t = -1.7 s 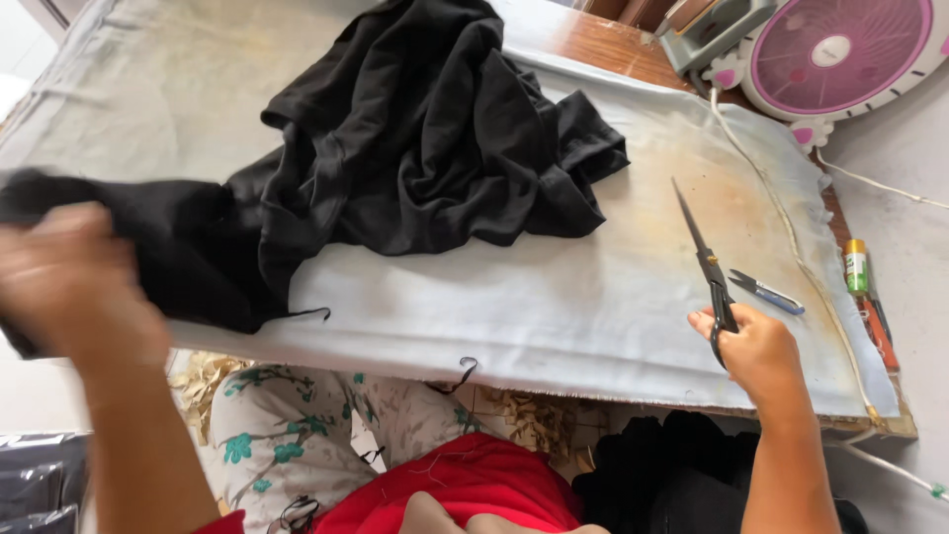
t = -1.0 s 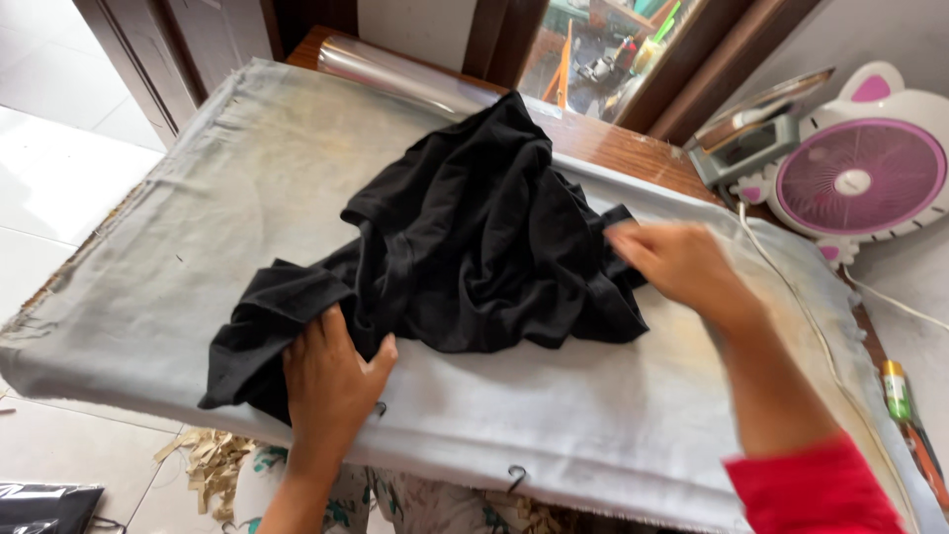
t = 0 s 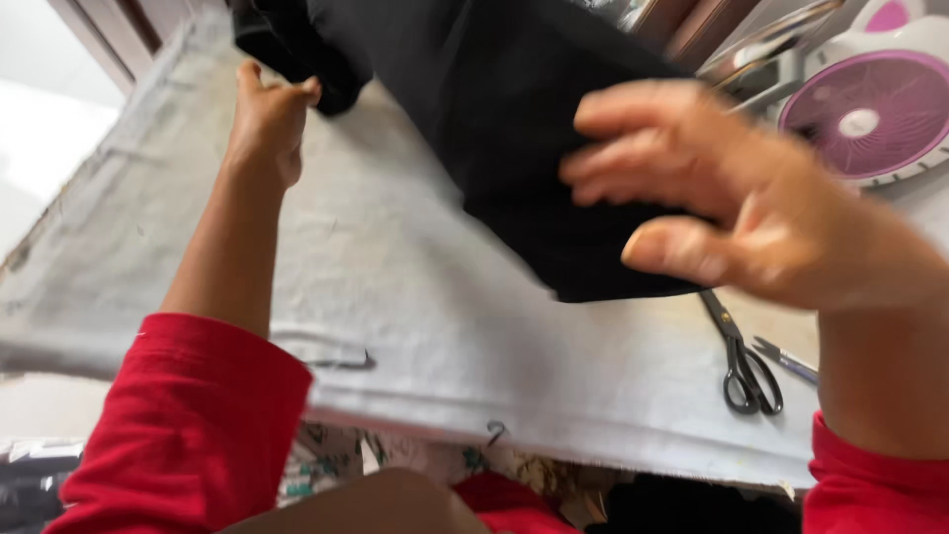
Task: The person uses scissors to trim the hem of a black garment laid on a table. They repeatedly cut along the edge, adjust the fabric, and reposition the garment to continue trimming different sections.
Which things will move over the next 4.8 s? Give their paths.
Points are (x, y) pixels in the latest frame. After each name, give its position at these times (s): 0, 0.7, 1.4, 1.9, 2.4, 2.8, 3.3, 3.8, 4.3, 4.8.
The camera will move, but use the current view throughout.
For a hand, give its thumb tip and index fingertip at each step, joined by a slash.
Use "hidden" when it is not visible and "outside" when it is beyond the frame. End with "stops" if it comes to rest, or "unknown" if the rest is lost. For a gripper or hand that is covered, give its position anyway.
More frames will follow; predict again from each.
black T-shirt: (504, 104) (454, 194) (423, 234) (448, 209) (448, 209) (451, 202) (447, 196) (439, 212) (440, 211) (452, 199)
left hand: (318, 85)/(259, 62) (392, 244)/(377, 201) (320, 298)/(289, 311) (306, 261)/(291, 266) (344, 398)/(315, 386) (347, 348)/(339, 325) (356, 359)/(356, 339) (260, 294)/(283, 280) (256, 333)/(233, 292) (288, 314)/(270, 300)
right hand: (648, 226)/(613, 107) (542, 245)/(563, 252) (554, 213)/(582, 198) (581, 299)/(574, 282) (442, 392)/(448, 348) (423, 366)/(434, 352) (451, 335)/(451, 326) (458, 375)/(425, 376) (563, 382)/(552, 376) (434, 325)/(424, 310)

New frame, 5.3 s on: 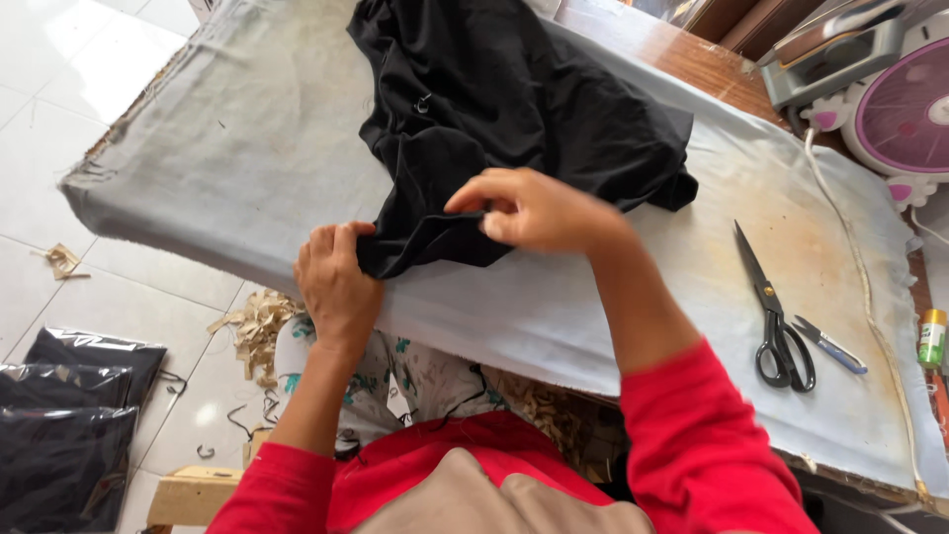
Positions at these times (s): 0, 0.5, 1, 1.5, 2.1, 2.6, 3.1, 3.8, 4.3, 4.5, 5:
black T-shirt: (512, 126) (479, 145) (482, 135) (469, 131) (481, 170) (486, 196) (505, 195) (500, 200) (485, 201) (485, 204) (478, 212)
large black tailor's scissors: (768, 298) (768, 298) (768, 298) (768, 298) (768, 298) (768, 298) (768, 298) (774, 309) (621, 389) (581, 365) (581, 336)
left hand: (357, 254)/(366, 236) (352, 260)/(371, 240) (343, 255)/(353, 225) (356, 256)/(360, 214) (287, 251)/(286, 237) (405, 347)/(412, 328) (432, 312)/(432, 333) (427, 298)/(418, 327) (420, 308)/(420, 341) (419, 308)/(411, 348) (415, 304)/(408, 338)
right hand: (489, 233)/(457, 217) (552, 368)/(533, 368) (379, 60)/(380, 44) (467, 303)/(462, 251) (444, 291)/(463, 231) (518, 337)/(510, 323) (551, 341)/(543, 332) (774, 373)/(789, 362) (655, 465)/(649, 428) (603, 431)/(625, 386) (603, 385)/(630, 354)

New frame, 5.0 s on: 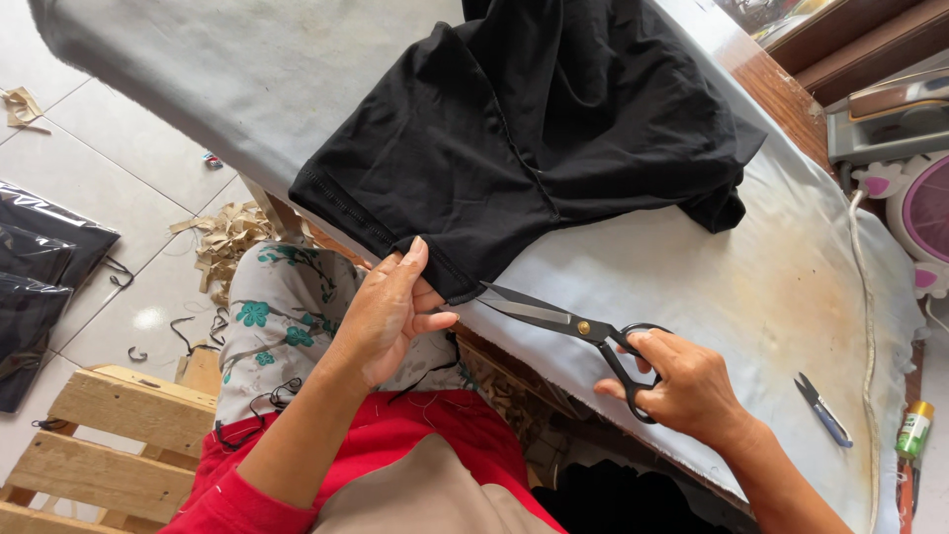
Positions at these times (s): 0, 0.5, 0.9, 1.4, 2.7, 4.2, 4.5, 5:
large black tailor's scissors: (587, 328) (586, 321) (583, 337) (571, 333) (564, 334) (566, 327) (558, 327) (557, 318)
left hand: (424, 239)/(406, 276) (422, 256)/(441, 260) (423, 244)/(442, 255) (432, 250)/(429, 283) (441, 271)/(411, 309) stops
right hand: (599, 385)/(637, 360) (609, 361)/(624, 346) (583, 397)/(616, 366) (571, 389)/(604, 371) (569, 388)/(610, 390) (567, 384)/(613, 384) (558, 391)/(603, 375) (564, 373)/(613, 380)

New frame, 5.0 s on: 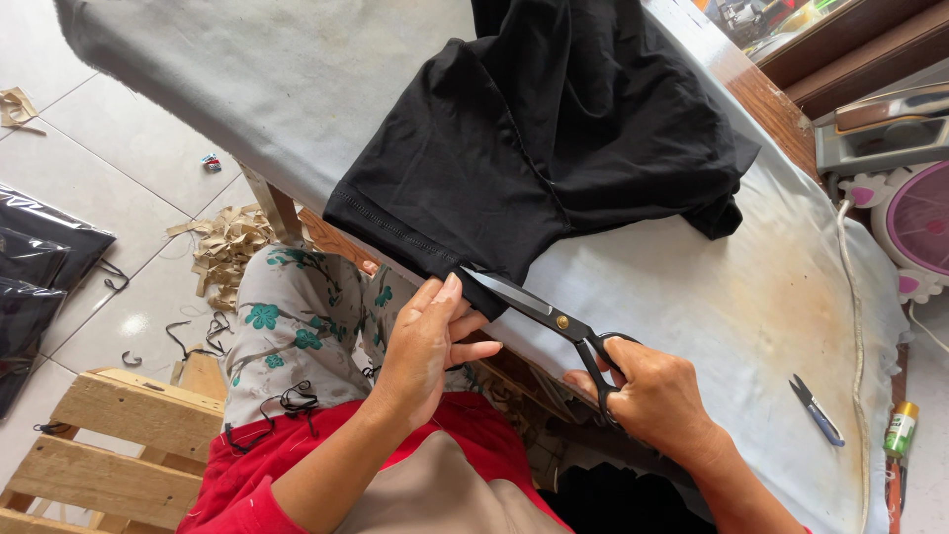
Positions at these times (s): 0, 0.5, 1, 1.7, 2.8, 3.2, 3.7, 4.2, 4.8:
black T-shirt: (549, 154) (545, 152) (544, 150) (535, 149) (524, 143) (523, 141) (520, 135) (510, 132) (507, 129)
large black tailor's scissors: (564, 322) (552, 316) (554, 315) (549, 305) (531, 292) (529, 283) (515, 274) (511, 266) (503, 255)
left hand: (458, 278)/(436, 315) (448, 279)/(427, 300) (460, 297)/(453, 287) (440, 279)/(443, 254) (431, 286)/(434, 244) (434, 284)/(434, 260) (393, 251)/(392, 203) (391, 256)/(385, 200) (403, 263)/(389, 194)
right hand: (573, 375)/(620, 381) (553, 381)/(599, 369) (557, 378)/(600, 362) (561, 361)/(602, 358) (536, 360)/(583, 342) (541, 342)/(588, 338) (520, 341)/(569, 327) (528, 322)/(575, 323) (516, 316)/(562, 312)

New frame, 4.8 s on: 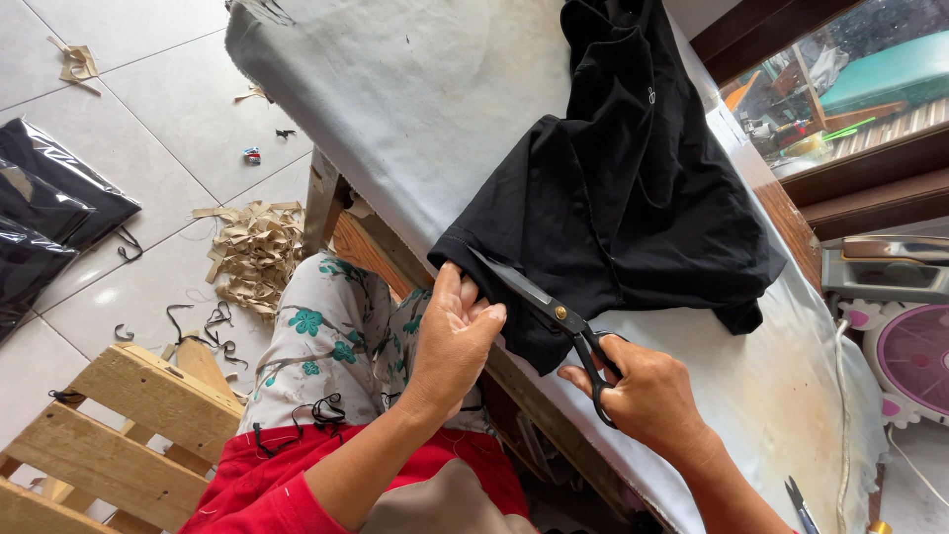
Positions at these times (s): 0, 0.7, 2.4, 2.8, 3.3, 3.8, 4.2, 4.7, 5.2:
black T-shirt: (623, 215) (627, 213) outside (682, 251) (684, 277) stops
large black tailor's scissors: (562, 313) (565, 309) hidden (786, 303) (614, 491) (606, 456) (601, 449) (609, 444) (607, 441)
left hand: (498, 309)/(497, 245) (514, 318)/(505, 259) outside (585, 388)/(552, 399) (581, 400)/(593, 373) (579, 407)/(588, 393) (578, 403)/(566, 399) (585, 403)/(597, 370) (580, 395)/(583, 381)

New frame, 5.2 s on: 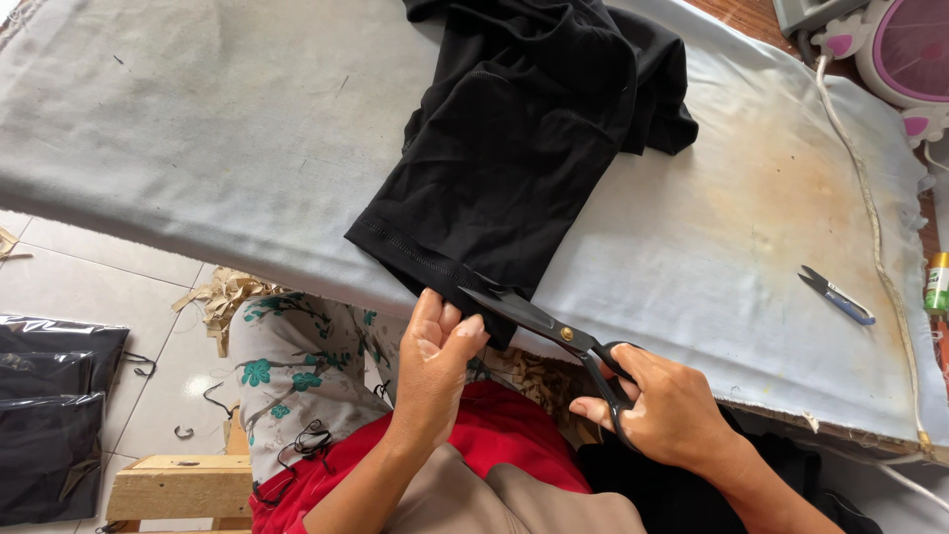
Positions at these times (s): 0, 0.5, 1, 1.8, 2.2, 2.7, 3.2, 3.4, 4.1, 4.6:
large black tailor's scissors: (568, 335) (557, 325) (548, 316) (546, 309) (553, 309) (545, 301) (550, 299) (551, 293) (580, 308) (590, 318)
left hand: (478, 322)/(474, 306) (480, 317)/(469, 317) (484, 318)/(480, 293) (452, 299)/(453, 268) (450, 297)/(439, 239) (466, 301)/(464, 255) (428, 266)/(416, 215) (442, 269)/(436, 236) (507, 299)/(501, 275) (484, 284)/(466, 236)
right hand: (575, 404)/(621, 385) (566, 389)/(611, 379) (555, 385)/(602, 368) (549, 382)/(595, 360) (563, 369)/(615, 368) (553, 367)/(600, 352) (566, 357)/(613, 355) (554, 365)/(600, 344) (579, 372)/(627, 357) (604, 365)/(654, 372)

